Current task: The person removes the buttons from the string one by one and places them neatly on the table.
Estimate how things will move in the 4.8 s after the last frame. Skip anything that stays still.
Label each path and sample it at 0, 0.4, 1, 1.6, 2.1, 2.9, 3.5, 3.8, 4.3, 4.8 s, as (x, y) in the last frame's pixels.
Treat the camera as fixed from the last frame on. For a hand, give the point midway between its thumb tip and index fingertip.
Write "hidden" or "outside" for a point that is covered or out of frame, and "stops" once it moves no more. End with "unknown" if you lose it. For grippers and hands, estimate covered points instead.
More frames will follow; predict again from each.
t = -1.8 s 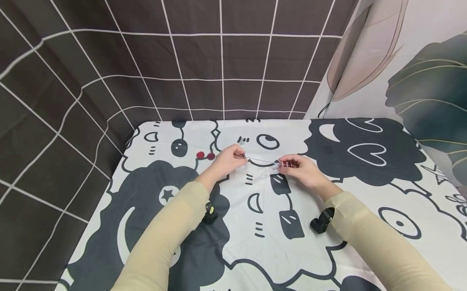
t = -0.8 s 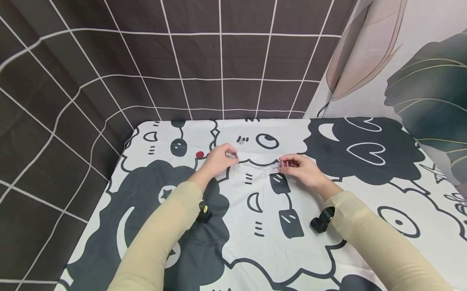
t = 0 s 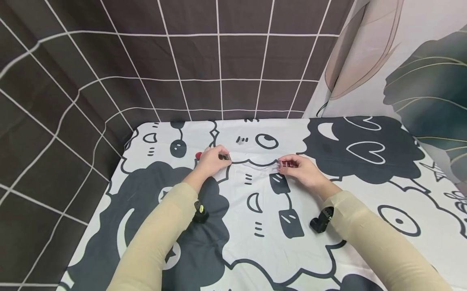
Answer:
left hand: (232, 157) (232, 158) (232, 158) (233, 155) (242, 154) (256, 155) (262, 157) (267, 159) (269, 158) (272, 159)

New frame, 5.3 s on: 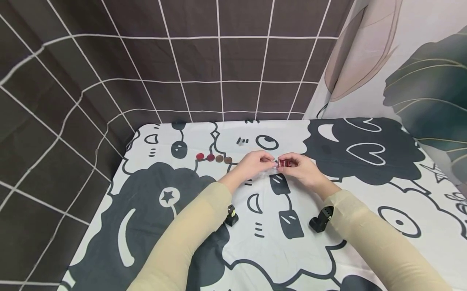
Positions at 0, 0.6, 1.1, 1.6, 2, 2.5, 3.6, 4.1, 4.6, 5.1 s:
pale pink button: hidden hidden hidden (274, 161) (272, 162) (267, 162) (254, 158) (249, 157) (245, 157) (239, 156)
left hand: (279, 162) (284, 163) (284, 164) (279, 162) (276, 161) (271, 160) (259, 159) (254, 158) (249, 158) (243, 158)

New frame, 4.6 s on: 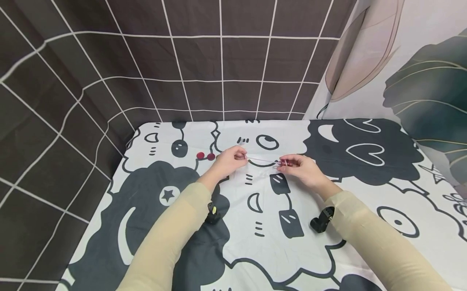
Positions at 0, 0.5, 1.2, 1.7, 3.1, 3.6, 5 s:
pale pink button: (245, 156) (240, 155) (234, 157) (228, 156) (206, 156) (202, 159) (198, 163)
left hand: (250, 157) (243, 157) (239, 156) (233, 157) (209, 156) (205, 159) (200, 163)

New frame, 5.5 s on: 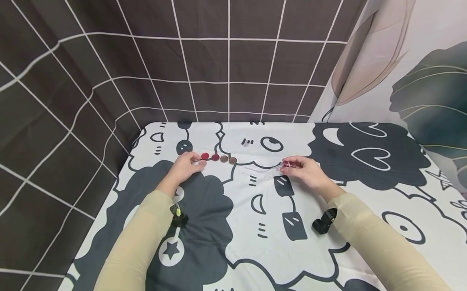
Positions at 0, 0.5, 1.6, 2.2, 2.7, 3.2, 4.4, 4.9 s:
left hand: (204, 163) (205, 159) (219, 153) (229, 156) (236, 154) (243, 154) (256, 157) (267, 159)

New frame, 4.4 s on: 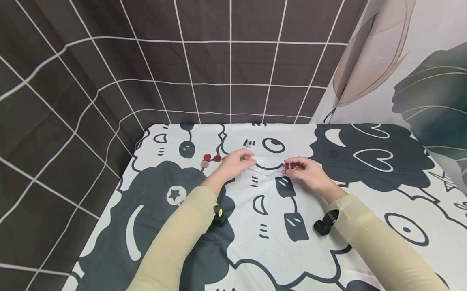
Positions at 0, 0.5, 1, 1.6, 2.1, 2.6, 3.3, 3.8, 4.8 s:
left hand: (258, 158) (268, 160) (275, 164) (281, 167) (285, 170) (286, 170) (286, 171) (284, 170) (279, 167)

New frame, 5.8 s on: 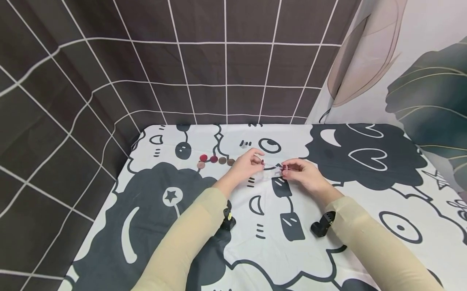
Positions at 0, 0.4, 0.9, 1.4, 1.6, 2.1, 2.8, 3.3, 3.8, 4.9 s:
dark red button: (263, 162) (260, 163) (256, 161) (253, 160) (250, 160) (247, 159) (244, 159) (241, 160) (236, 161) (224, 160)
left hand: (267, 161) (264, 163) (261, 162) (257, 160) (256, 160) (252, 159) (249, 159) (246, 160) (240, 161) (228, 162)

